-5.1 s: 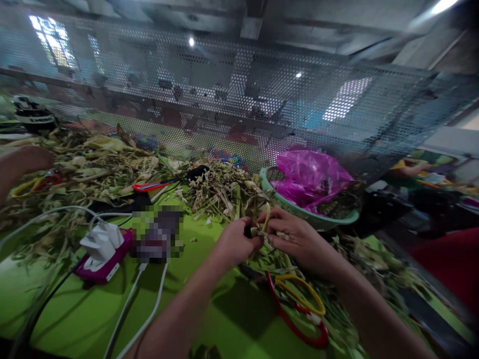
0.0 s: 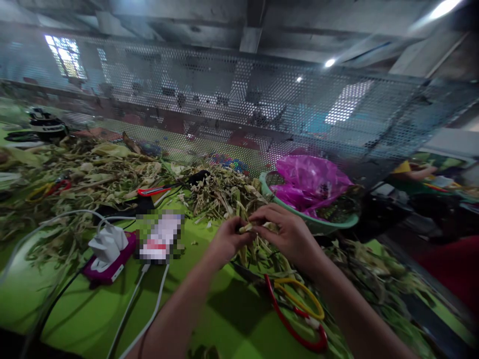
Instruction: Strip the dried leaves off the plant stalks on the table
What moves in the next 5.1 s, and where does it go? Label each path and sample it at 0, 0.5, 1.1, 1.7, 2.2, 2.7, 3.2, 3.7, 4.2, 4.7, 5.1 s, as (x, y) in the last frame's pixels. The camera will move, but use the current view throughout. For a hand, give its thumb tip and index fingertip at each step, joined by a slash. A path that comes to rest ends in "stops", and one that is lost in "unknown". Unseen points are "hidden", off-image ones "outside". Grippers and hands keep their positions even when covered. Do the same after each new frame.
green plant stalk with dried leaves: (245, 229) (241, 231) (234, 223) (238, 226) (237, 227) (242, 224) (236, 222) (243, 222) (244, 224) (247, 225) (251, 229)
right hand: (258, 227)/(250, 221) (251, 230)/(240, 225) (238, 233)/(235, 224) (240, 232)/(240, 232) (244, 235)/(243, 238) (251, 230)/(248, 226) (244, 238)/(238, 235) (247, 220)/(246, 226) (253, 219)/(257, 224) (252, 220)/(250, 219) (257, 213)/(258, 215)

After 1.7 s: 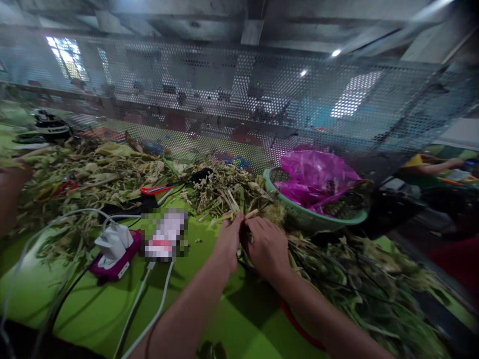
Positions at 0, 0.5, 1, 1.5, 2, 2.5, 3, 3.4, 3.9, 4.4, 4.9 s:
green plant stalk with dried leaves: (242, 223) (241, 225) (246, 221) (240, 220) (247, 220) (248, 221) (252, 222) (255, 226) (255, 231) (264, 228) (250, 219)
left hand: (245, 212)/(242, 213) (243, 211)/(238, 216) (247, 215)/(247, 215) (241, 210)/(241, 212) (245, 213)/(244, 214) (249, 214)/(243, 223) (255, 218)/(250, 229) (257, 221)/(255, 235) (268, 238)/(267, 234) (276, 242)/(270, 247) (251, 217)/(251, 213)
right hand: (244, 229)/(245, 229) (249, 233)/(247, 235) (255, 228)/(252, 223) (248, 235)/(242, 233) (251, 218)/(250, 224) (257, 217)/(261, 222) (256, 217)/(254, 216) (262, 210)/(262, 213) (253, 222)/(253, 223) (264, 210)/(266, 213) (257, 216)/(258, 222)

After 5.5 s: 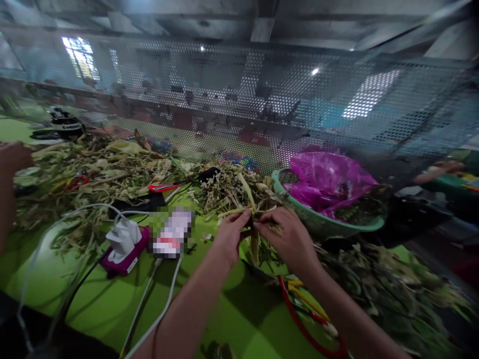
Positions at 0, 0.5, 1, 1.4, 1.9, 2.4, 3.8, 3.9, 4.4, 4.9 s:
green plant stalk with dried leaves: (254, 217) (252, 220) (250, 220) (256, 217) (258, 220) (259, 219) (257, 221) (257, 221) (263, 222) (264, 223)
left hand: (254, 211)/(254, 208) (252, 210)/(253, 215) (250, 209)/(249, 214) (255, 212)/(256, 214) (261, 221)/(259, 223) (258, 223)/(256, 216) unknown
right hand: (260, 223)/(264, 224) (259, 223)/(260, 224) (261, 223)/(260, 222) (263, 220)/(264, 217) (269, 218)/(265, 218) (264, 219)/(263, 219) (267, 219)/(266, 220) (267, 218)/(266, 220) (265, 217)/(265, 220) (264, 215)/(264, 212)

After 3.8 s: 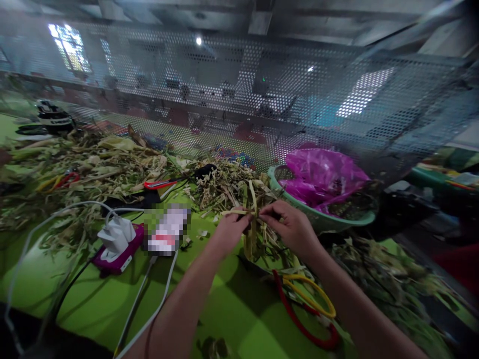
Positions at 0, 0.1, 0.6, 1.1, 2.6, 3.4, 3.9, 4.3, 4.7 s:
right hand: (263, 215)/(262, 216) (262, 214)/(261, 216) (260, 213)/(260, 216) (260, 211)/(259, 208) (258, 216)/(256, 212) (254, 219)/(256, 224) (250, 223)/(254, 230) (264, 210)/(264, 204) (253, 222)/(246, 216)

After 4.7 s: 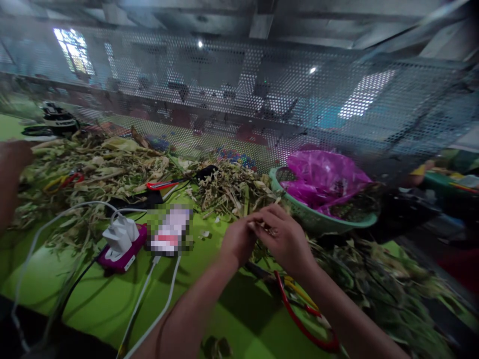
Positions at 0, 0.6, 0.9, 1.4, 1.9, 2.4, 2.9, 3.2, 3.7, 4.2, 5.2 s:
green plant stalk with dried leaves: (252, 227) (251, 217) (250, 217) (252, 216) (257, 216) (249, 213) (249, 216) (254, 222) (253, 217) (253, 220) (254, 224)
left hand: (259, 227)/(262, 230) (256, 214)/(256, 213) (254, 213)/(252, 211) (258, 215)/(258, 211) (262, 220)/(261, 214) (252, 213)/(249, 210) (249, 215)/(250, 214) (260, 224)/(264, 224) (254, 216)/(255, 219) (258, 221)/(256, 220) (254, 228)/(254, 222)
right hand: (254, 223)/(248, 217) (261, 220)/(257, 217) (259, 225)/(251, 219) (260, 219)/(258, 217) (260, 215)/(263, 218) (265, 214)/(271, 209) (259, 218)/(259, 217) (263, 219)/(260, 217) (261, 216)/(267, 211) (272, 208)/(266, 210) (260, 222)/(261, 226)

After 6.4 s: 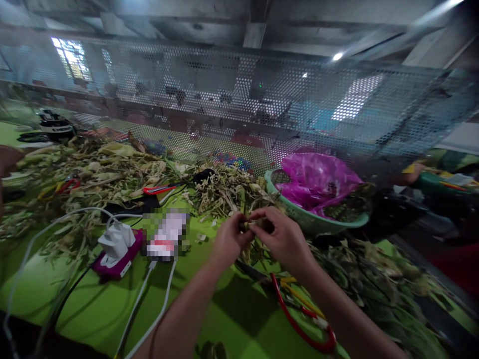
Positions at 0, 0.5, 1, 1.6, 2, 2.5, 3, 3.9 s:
green plant stalk with dried leaves: (246, 225) (246, 227) (243, 221) (237, 222) (237, 221) (236, 223) (244, 223) (252, 222)
left hand: (254, 232)/(250, 227) (253, 232)/(247, 229) (253, 221)/(243, 220) (239, 211)/(233, 215) (240, 213)/(234, 215) (238, 209)/(232, 211) (247, 213)/(241, 217) (256, 219)/(254, 226)
right hand: (256, 225)/(253, 220) (255, 223)/(257, 223) (254, 222)/(250, 219) (239, 232)/(238, 227) (240, 233)/(239, 230) (246, 242)/(246, 245) (251, 222)/(250, 222) (258, 215)/(258, 216)

